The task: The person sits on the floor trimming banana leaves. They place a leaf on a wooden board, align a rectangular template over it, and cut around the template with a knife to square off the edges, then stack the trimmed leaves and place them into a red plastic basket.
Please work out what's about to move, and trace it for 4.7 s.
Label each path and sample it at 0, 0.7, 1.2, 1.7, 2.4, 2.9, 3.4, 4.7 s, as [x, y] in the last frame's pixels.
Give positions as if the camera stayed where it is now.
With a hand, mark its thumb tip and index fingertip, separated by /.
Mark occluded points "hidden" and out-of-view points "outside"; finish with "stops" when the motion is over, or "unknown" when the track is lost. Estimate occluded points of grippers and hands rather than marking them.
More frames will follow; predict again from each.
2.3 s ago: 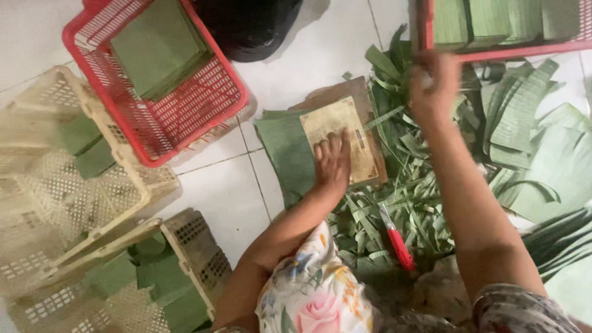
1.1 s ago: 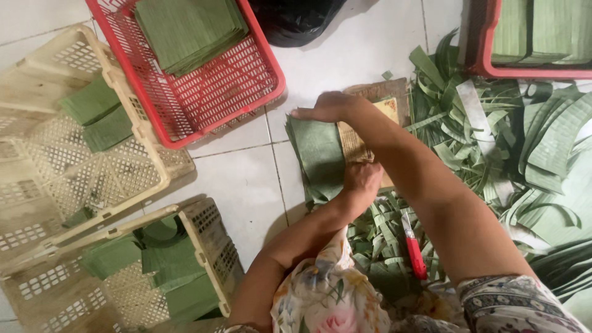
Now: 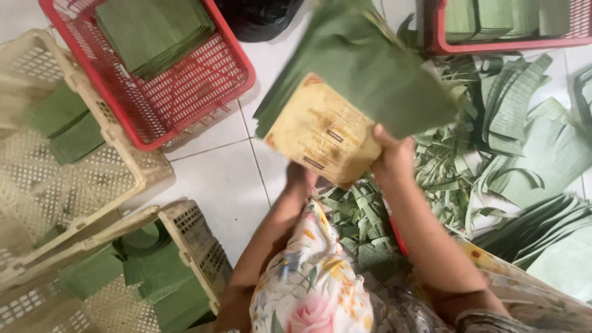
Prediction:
yellow rectangular template: [324, 130] [299, 142] [328, 130] [323, 130] [317, 118] [317, 120] stops
stack of banana leaves: [359, 81] [336, 125] [307, 133] [297, 139] [288, 135] stops
red utility knife: [398, 235] hidden hidden hidden hidden hidden [386, 212] [348, 107]
left hand: [322, 159]/[313, 145] [286, 158]/[283, 151] [284, 159]/[281, 154] [277, 160]/[272, 162] [319, 145]/[325, 114] [332, 164]/[330, 117] [332, 162]/[326, 114] [335, 168]/[319, 118]
right hand: [373, 128]/[383, 108] [328, 170]/[328, 168] [336, 137]/[357, 123] [335, 139]/[352, 124] [334, 137]/[351, 125] [335, 137]/[348, 128] [381, 220]/[390, 215] [338, 124]/[347, 116]

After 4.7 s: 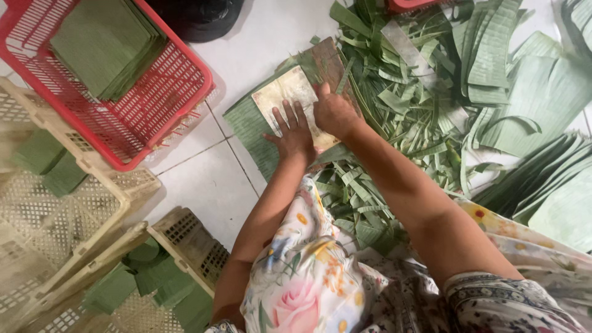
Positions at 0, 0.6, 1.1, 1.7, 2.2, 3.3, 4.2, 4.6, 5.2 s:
red utility knife: [317, 87] [367, 173] [321, 89] [322, 97] [370, 179] [346, 137] [312, 81] [362, 165] [349, 126]
right hand: [317, 105]/[326, 94] [369, 188]/[376, 178] [320, 105]/[331, 95] [325, 114]/[335, 102] [367, 187]/[376, 177] [349, 151]/[354, 143] [312, 93]/[323, 87] [360, 175]/[368, 166] [349, 137]/[356, 132]

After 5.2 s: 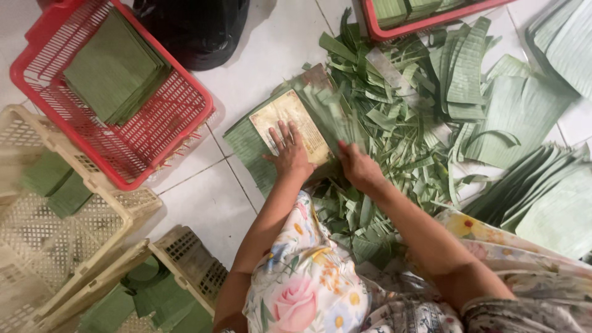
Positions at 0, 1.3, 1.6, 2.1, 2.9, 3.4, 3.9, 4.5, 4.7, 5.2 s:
yellow rectangular template: [291, 132] [291, 132] [292, 133] [294, 134] [294, 137] [294, 138] [315, 108] [304, 42] stops
stack of banana leaves: [264, 150] [263, 147] [264, 149] [267, 151] [263, 148] [263, 150] [286, 148] [291, 142] [292, 143] [288, 154]
red utility knife: [341, 143] [395, 154] stops
left hand: [316, 166]/[290, 122] [314, 166]/[289, 123] [315, 167]/[292, 128] [318, 167]/[297, 134] [284, 159]/[283, 131] [280, 159]/[276, 131] [292, 157]/[283, 139] [276, 138]/[268, 109] [274, 140]/[263, 100] [264, 153]/[239, 117]
right hand: [342, 154]/[349, 149] [339, 189]/[341, 165] [358, 184]/[359, 182] [367, 169]/[365, 157] [318, 149]/[331, 137] [325, 147]/[332, 140] [343, 108]/[346, 104] [293, 200]/[287, 203] [288, 199]/[285, 198] [289, 192]/[294, 188]

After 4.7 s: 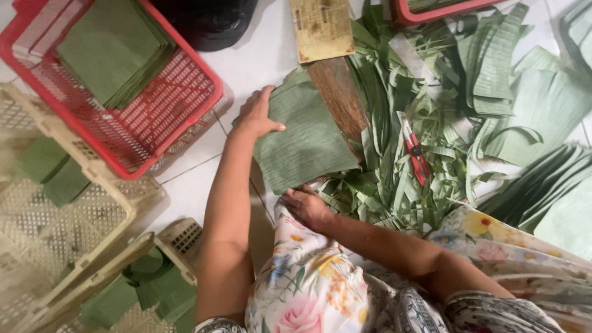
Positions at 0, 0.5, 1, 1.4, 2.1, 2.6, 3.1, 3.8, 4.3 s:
stack of banana leaves: [301, 132] [297, 144] [301, 131] stops
red utility knife: [413, 151] [413, 151] [413, 151] [413, 151] [413, 151] [413, 151] [410, 140] [385, 163] [376, 164]
metal ruler: [424, 78] [424, 78] [424, 78] [424, 78] [437, 76] [347, 152] [337, 145] [345, 139] [342, 138]
left hand: [283, 129]/[272, 86] [271, 142]/[245, 103] [294, 155]/[245, 141] [300, 155]/[329, 135] [328, 168]/[338, 135] [335, 165]/[311, 117] [342, 169]/[325, 119] stops
right hand: [295, 191]/[291, 189] [297, 184]/[301, 179] [338, 148]/[346, 128] [388, 127]/[390, 120] [431, 119]/[440, 113] [336, 139]/[340, 115] [412, 155]/[423, 148] [372, 173]/[385, 163] [365, 177]/[369, 171]

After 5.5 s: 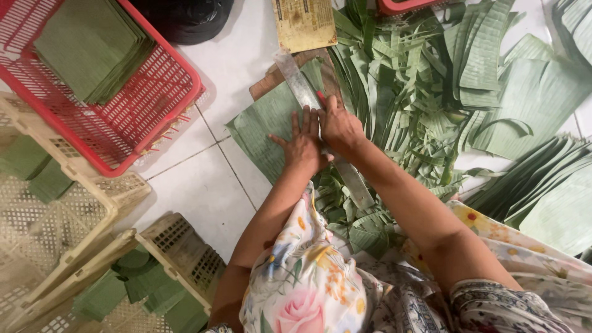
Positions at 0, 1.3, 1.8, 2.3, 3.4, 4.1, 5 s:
red utility knife: [321, 96] [367, 174] [316, 89] [346, 145] [341, 122] [353, 144] [362, 153]
right hand: [320, 111]/[331, 107] [364, 185]/[373, 176] [316, 102]/[327, 96] [345, 158]/[352, 147] [345, 131]/[350, 127] [360, 150]/[366, 149] [357, 172]/[357, 157]

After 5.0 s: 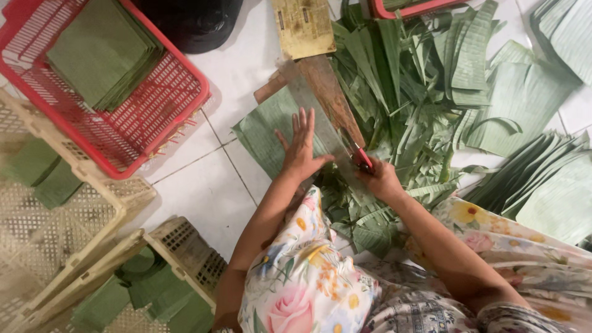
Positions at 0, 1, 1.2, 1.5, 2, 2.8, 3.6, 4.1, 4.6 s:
red utility knife: [361, 155] [358, 126] [358, 121] [358, 121] [357, 121] [357, 122] [357, 122] [357, 122] [303, 121]
metal ruler: [326, 135] [306, 153] stops
left hand: [333, 159]/[309, 110] [316, 178]/[300, 135] [317, 178]/[301, 134] [316, 178]/[301, 134] [316, 178]/[301, 133] [316, 178]/[308, 135] [315, 178]/[309, 138] [315, 177]/[295, 133] [317, 177]/[292, 132]
right hand: [356, 175]/[356, 161] [341, 145]/[359, 141] [339, 141]/[355, 130] [338, 142]/[355, 128] [338, 143]/[355, 130] [337, 143]/[355, 129] [337, 143]/[354, 130] [341, 137]/[358, 126] [303, 136]/[313, 129]

